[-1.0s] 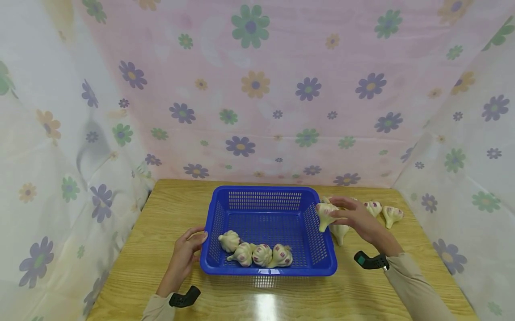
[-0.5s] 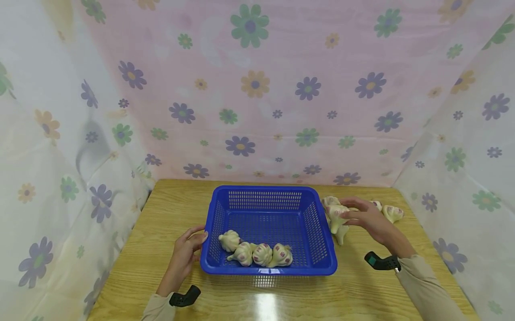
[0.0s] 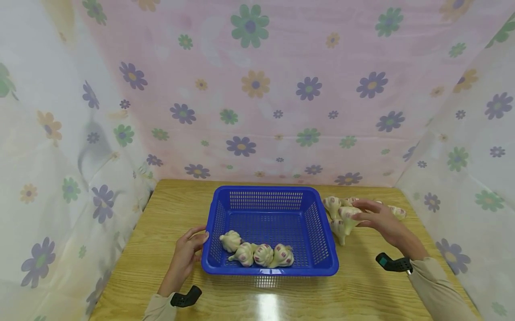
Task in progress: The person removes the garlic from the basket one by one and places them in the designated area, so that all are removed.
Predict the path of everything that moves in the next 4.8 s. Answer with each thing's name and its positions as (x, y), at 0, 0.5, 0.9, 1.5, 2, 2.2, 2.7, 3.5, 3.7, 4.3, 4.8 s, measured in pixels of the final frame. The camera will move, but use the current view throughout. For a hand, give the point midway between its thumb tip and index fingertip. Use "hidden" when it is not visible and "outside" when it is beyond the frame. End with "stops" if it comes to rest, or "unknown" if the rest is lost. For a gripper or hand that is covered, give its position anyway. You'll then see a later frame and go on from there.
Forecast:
white garlic bulb with purple marks: (348, 218) (354, 220) (357, 224) (362, 230) stops
right hand: (361, 209) (368, 212) (370, 215) (371, 222) (369, 224) (368, 222) (369, 224) (374, 221) (373, 219) (357, 211) (340, 215)

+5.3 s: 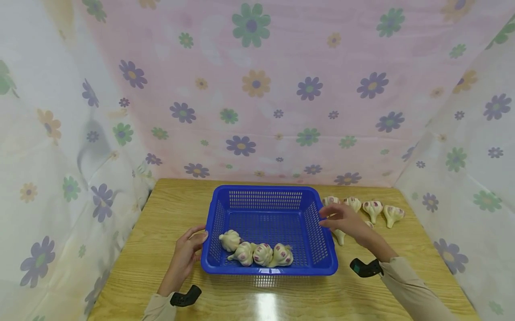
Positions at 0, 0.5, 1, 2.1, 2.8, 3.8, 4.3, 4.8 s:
white garlic bulb with purple marks: (282, 256) (282, 256) (282, 256) (281, 255) (282, 256) (286, 241) (295, 236) (305, 232)
right hand: (328, 219) (316, 222) (303, 227) (287, 248) (286, 255) (289, 239) (300, 231) (309, 227)

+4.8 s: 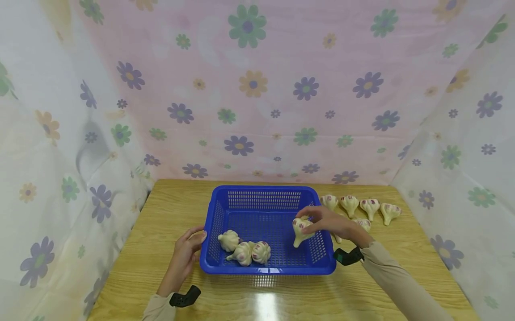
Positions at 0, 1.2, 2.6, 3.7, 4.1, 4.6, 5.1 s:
white garlic bulb with purple marks: (303, 230) (326, 223) (350, 226) (369, 225) (377, 226) (383, 228) (385, 230)
right hand: (307, 225) (332, 217) (358, 218) (376, 217) (381, 219) (389, 222) (390, 223)

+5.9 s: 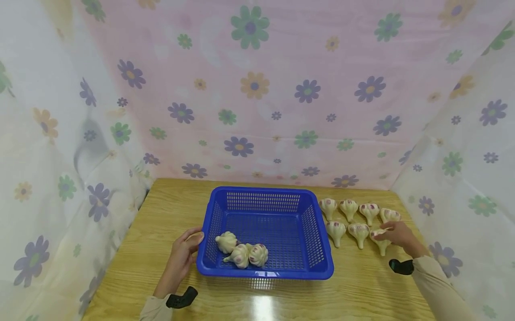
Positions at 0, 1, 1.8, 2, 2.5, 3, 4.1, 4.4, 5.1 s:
right hand: (385, 232) (390, 232) (376, 221) (362, 217) (335, 219) (317, 222) (279, 238) (275, 243) (266, 257)

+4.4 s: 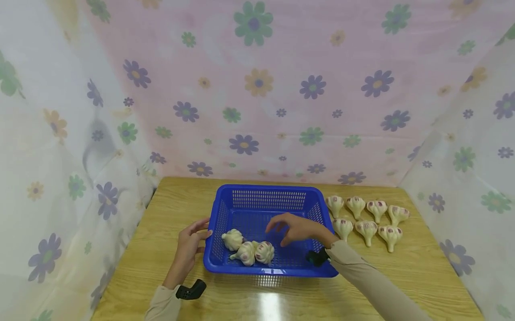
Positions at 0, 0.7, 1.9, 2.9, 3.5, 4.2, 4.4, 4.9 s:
white garlic bulb with purple marks: (265, 252) (266, 256) (275, 255) (280, 250) (292, 237) (309, 227) (315, 227) (328, 226)
right hand: (281, 242) (272, 255) (285, 253) (286, 252) (297, 236) (317, 225) (323, 224) (337, 221)

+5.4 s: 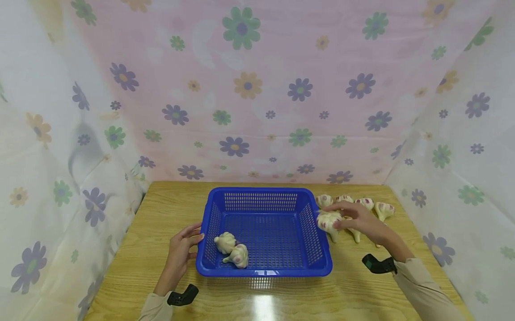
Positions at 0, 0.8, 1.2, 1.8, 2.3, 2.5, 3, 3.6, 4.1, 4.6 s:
white garlic bulb with purple marks: (329, 222) (342, 223) (350, 224) (364, 228) (374, 231) (378, 232) (392, 232) (400, 233) stops
right hand: (336, 216) (351, 218) (358, 219) (371, 222) (382, 223) (388, 225) (400, 223) (408, 225) (407, 227) (405, 228)

